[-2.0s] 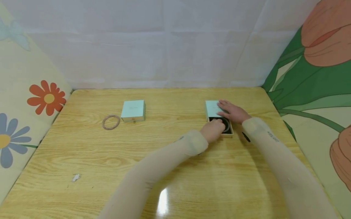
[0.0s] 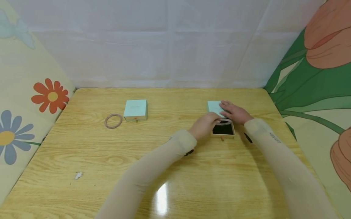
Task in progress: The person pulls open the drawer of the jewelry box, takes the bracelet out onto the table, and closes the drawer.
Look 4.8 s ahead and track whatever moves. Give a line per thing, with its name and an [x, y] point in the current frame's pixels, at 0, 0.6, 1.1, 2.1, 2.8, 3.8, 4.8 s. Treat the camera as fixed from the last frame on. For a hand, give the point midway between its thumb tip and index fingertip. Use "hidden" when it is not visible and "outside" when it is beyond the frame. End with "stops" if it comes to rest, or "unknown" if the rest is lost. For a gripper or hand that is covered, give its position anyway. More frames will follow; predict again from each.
pale purple bangle bracelet: [222, 122] [213, 113] [206, 111] [199, 114] [197, 117] [195, 118] [194, 119]
left hand: [223, 121] [209, 112] [203, 111] [196, 114] [195, 116] [195, 120] [194, 124]

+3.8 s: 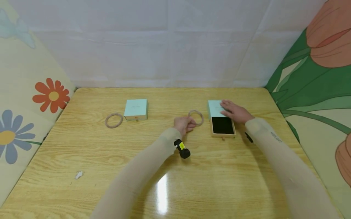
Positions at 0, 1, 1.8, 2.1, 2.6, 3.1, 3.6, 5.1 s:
left hand: [195, 119] [194, 123] [195, 125] [199, 128] [207, 132] [214, 136] [219, 139] [228, 138]

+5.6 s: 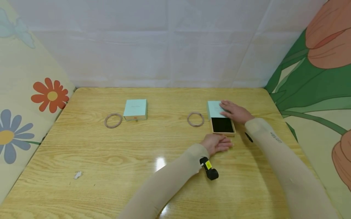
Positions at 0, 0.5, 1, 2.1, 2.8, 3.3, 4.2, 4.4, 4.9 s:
left hand: [230, 137] [229, 136] [229, 133] [228, 131] [227, 128] [227, 127] stops

